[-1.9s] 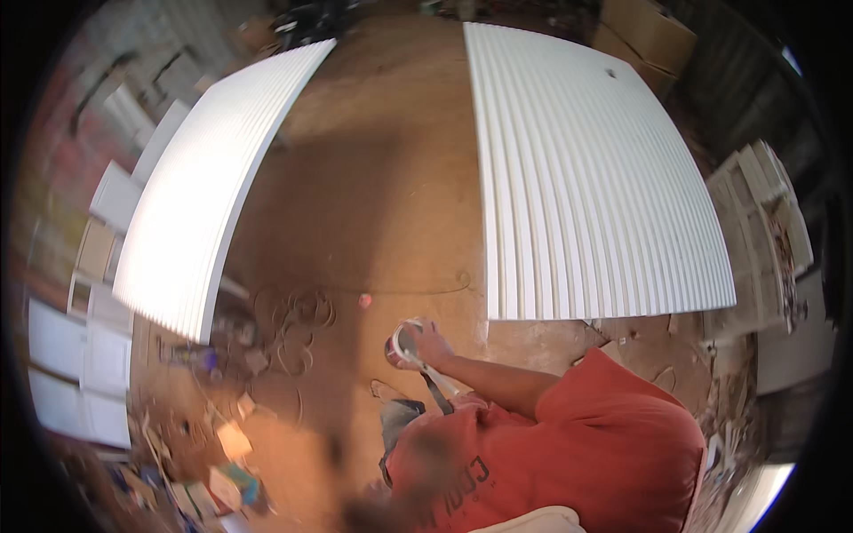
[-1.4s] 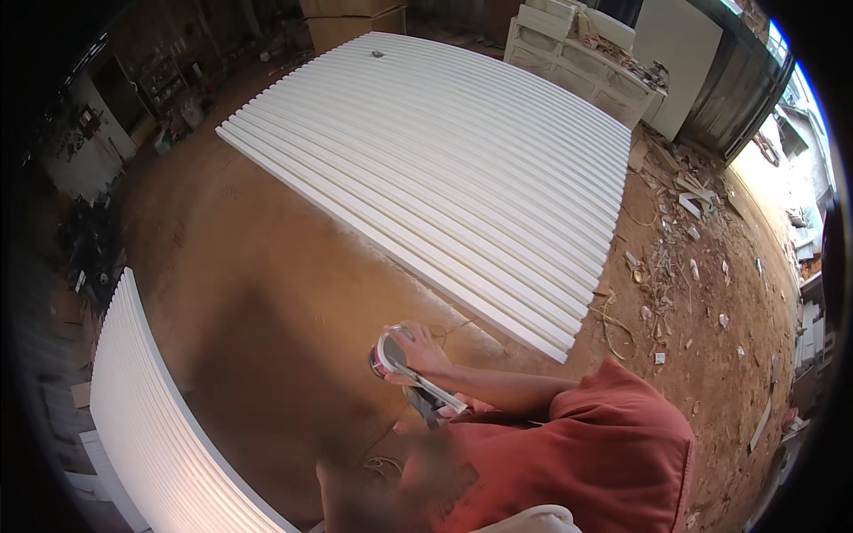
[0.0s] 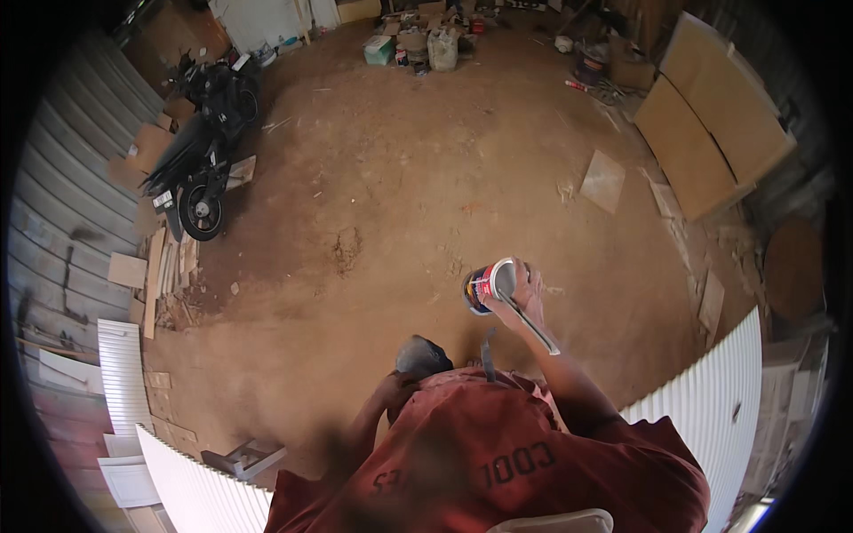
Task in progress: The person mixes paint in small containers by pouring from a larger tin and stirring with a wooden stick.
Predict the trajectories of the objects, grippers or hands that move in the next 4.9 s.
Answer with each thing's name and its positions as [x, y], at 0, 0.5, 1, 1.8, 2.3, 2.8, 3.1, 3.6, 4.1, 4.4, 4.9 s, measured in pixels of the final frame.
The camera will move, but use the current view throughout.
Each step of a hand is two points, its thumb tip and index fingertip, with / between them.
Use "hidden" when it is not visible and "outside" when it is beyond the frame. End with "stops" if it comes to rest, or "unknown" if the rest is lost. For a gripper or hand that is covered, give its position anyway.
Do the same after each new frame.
open paint can with wooden stirring stick: [490, 286] [506, 203] [466, 105] [404, 32] [385, 62] [379, 65] stops
open can of black paint: hidden [412, 62] [412, 62] [412, 62] [412, 62] [412, 62] [411, 63] [381, 57] stops
left hand: [419, 387]/[415, 382] [375, 226]/[372, 235] [366, 105]/[365, 115] [365, 51]/[364, 59] [380, 62]/[379, 66] stops
right hand: [486, 300]/[518, 256] [501, 205]/[528, 188] [465, 108]/[482, 94] [403, 37]/[409, 28] [387, 67]/[383, 61] [382, 73]/[377, 66] [413, 70]/[414, 60] [380, 62]/[381, 55] [393, 60]/[400, 51] [394, 61]/[397, 51] [399, 67]/[396, 60]

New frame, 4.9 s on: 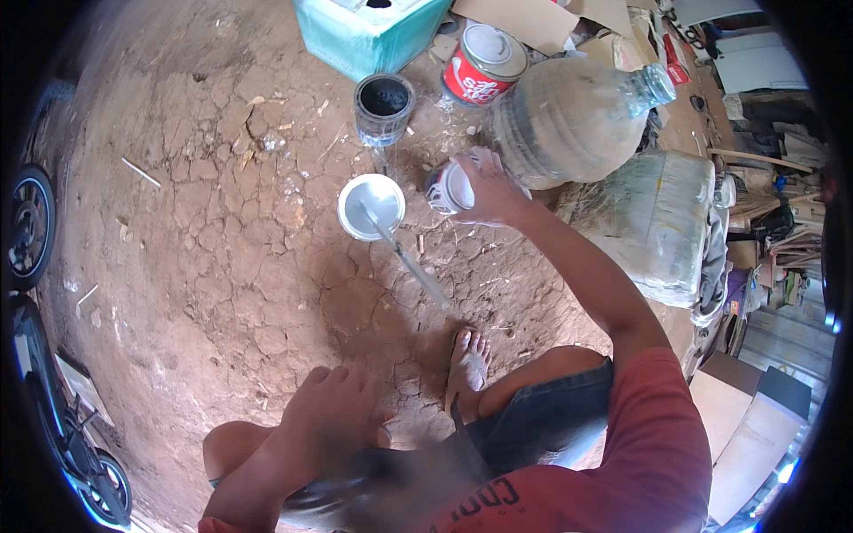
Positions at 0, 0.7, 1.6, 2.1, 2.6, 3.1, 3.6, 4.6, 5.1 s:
blue and red paint can with white drips: [453, 188] [455, 183] [460, 178] [460, 178] [443, 155] [444, 108] [450, 114] stops
round paint can lid: [462, 185] [468, 181] [490, 216] stops
large dusty plastic water jug: [574, 120] [574, 120] [574, 120] [574, 120] [574, 120] [574, 120] [574, 120] [579, 98] [575, 110]
left hand: [383, 418]/[371, 393] [395, 420]/[381, 398] [379, 419]/[371, 390] [384, 413]/[374, 381] [378, 402]/[363, 371] [348, 267]/[344, 231] [410, 27]/outside [383, 35]/outside [389, 30]/outside
right hand: [458, 219]/[457, 155] [465, 210]/[463, 152] [502, 200]/[490, 202] [488, 200]/[513, 177] [432, 186]/[443, 117] [427, 142]/[456, 86] [707, 100]/[716, 89] [624, 62]/[646, 67] [681, 106]/[670, 89]

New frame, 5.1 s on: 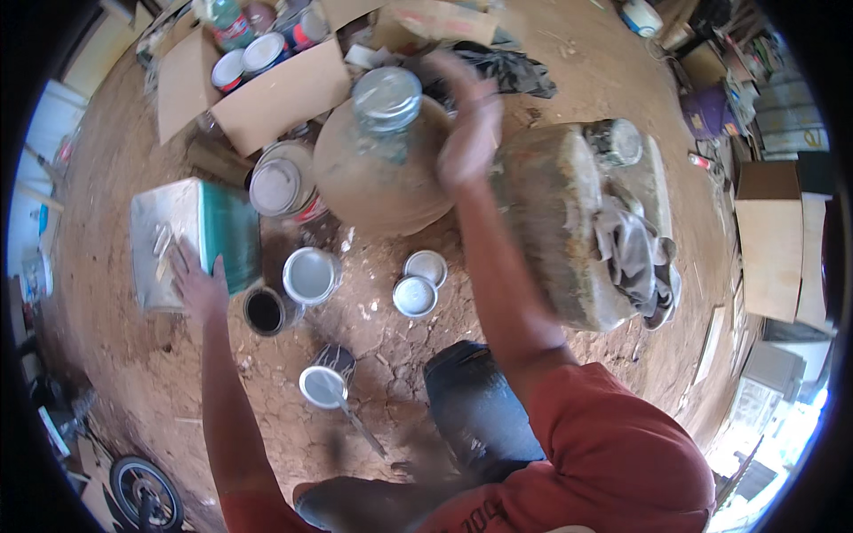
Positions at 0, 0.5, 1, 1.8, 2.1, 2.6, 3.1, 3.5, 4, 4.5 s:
open can of black paint: [268, 310] [268, 310] [268, 310] [268, 310] [268, 310] [268, 310] [268, 310] [268, 310] [268, 305] [247, 360]
dark blue paint can with metal lid: [265, 53] [265, 53] [265, 53] [265, 53] [258, 59] [270, 111] [295, 192] [331, 277] [388, 322] [390, 328]
small metal prying tool: [304, 353] [304, 353] [304, 353] [304, 353] [304, 353] [304, 353] [304, 353] [304, 353] [304, 353] [310, 322]
left hand: [215, 257]/[180, 236] [218, 261]/[182, 238] [219, 258]/[184, 235] [223, 262]/[184, 238] [225, 261]/[185, 240] [204, 259]/[173, 237] [212, 259]/[175, 235] [207, 264]/[176, 248] [293, 303]/[238, 299] [268, 355]/[224, 367]
right hand: [467, 81]/[440, 65] [451, 56]/[468, 61] [453, 77]/[471, 76] outside [241, 58]/[253, 31] [252, 76]/[258, 46] [210, 106]/[227, 60] [333, 341]/[315, 277] [395, 360]/[361, 332] [309, 322]/[312, 309]

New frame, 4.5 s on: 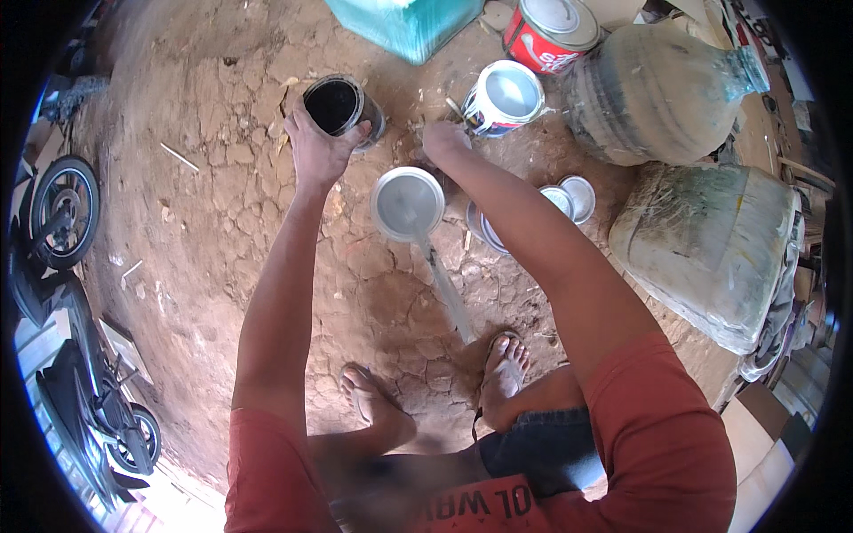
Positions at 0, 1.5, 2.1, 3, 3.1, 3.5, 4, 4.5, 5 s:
open can of black paint: [340, 111] [397, 98] stops
dark blue paint can with metal lid: [490, 224] [504, 210] [493, 301] [513, 252] [513, 253] [516, 262] [521, 269] [514, 264] [507, 263]
small metal prying tool: [426, 147] [580, 292] [574, 290] [566, 288] [565, 287] [557, 282] [557, 277] [561, 281] [564, 270]
left hand: [369, 127]/[300, 99] [534, 242]/[524, 180] [503, 317]/[487, 251] [527, 289]/[538, 226] [528, 288]/[538, 226] [530, 292]/[539, 231] [539, 302]/[543, 241] [543, 300]/[546, 243] [545, 286]/[542, 240]
right hand: [421, 147]/[431, 141] [567, 285]/[565, 282] [549, 241]/[548, 235] [561, 291]/[567, 293] [561, 291]/[567, 294] [560, 298]/[566, 295] [569, 302]/[575, 296] [569, 300]/[580, 299] [572, 292]/[580, 293]

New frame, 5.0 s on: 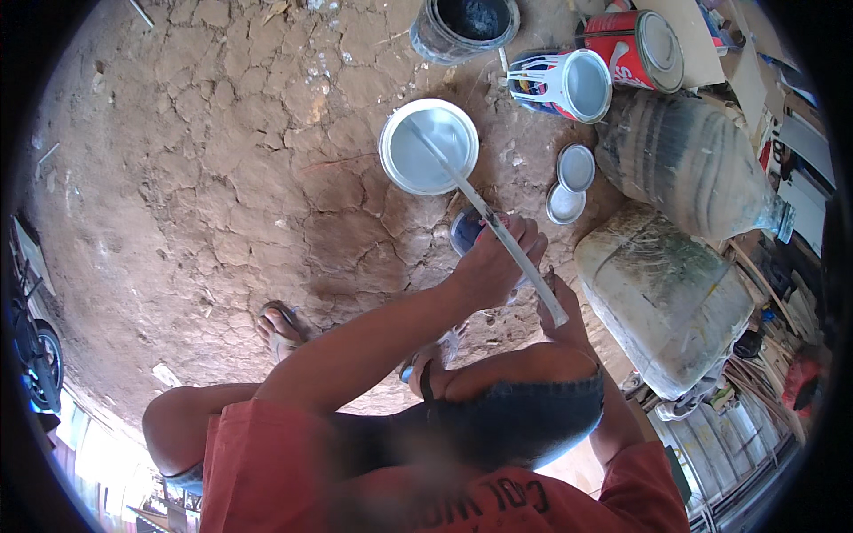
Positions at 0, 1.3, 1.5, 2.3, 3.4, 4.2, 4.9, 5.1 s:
dark blue paint can with metal lid: [482, 236] [497, 259] [499, 262] [495, 260] [482, 268] stops
small metal prying tool: [550, 274] [526, 292] [515, 285] [517, 276] [503, 283] [504, 283] [507, 279] [512, 271]
left hand: [522, 279]/[540, 236] [485, 296]/[536, 234] [489, 292]/[535, 230] [481, 282]/[525, 230] [457, 290]/[517, 247] [460, 294]/[515, 250] [457, 297]/[517, 253] [468, 309]/[518, 245]
right hand: [537, 289]/[541, 290] [522, 302]/[516, 299] [514, 305]/[510, 301] [511, 286]/[520, 285] [499, 295]/[502, 294] [497, 290]/[503, 288] [499, 283]/[509, 281] [508, 284]/[509, 280]

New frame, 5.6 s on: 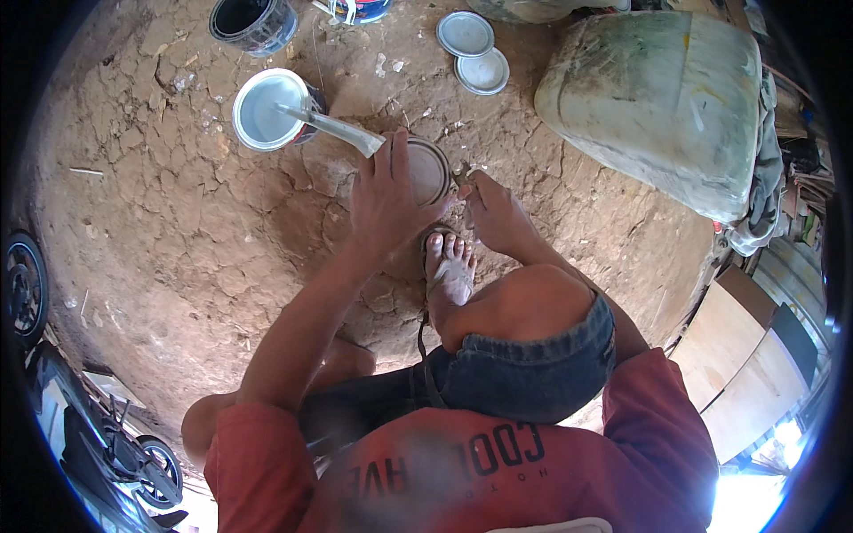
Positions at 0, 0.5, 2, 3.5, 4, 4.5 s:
small metal prying tool: [462, 176] [461, 179] [494, 180] [456, 163] [462, 175] [457, 181]
left hand: [443, 201]/[401, 131] [433, 210]/[409, 132] [435, 210]/[403, 147] [431, 204]/[400, 130] [426, 213]/[421, 135] [419, 217]/[422, 139]
right hand: [469, 190]/[472, 193] [460, 191]/[470, 184] [507, 159]/[484, 152] [467, 181]/[472, 180] [462, 189]/[476, 187] [456, 193]/[468, 204]

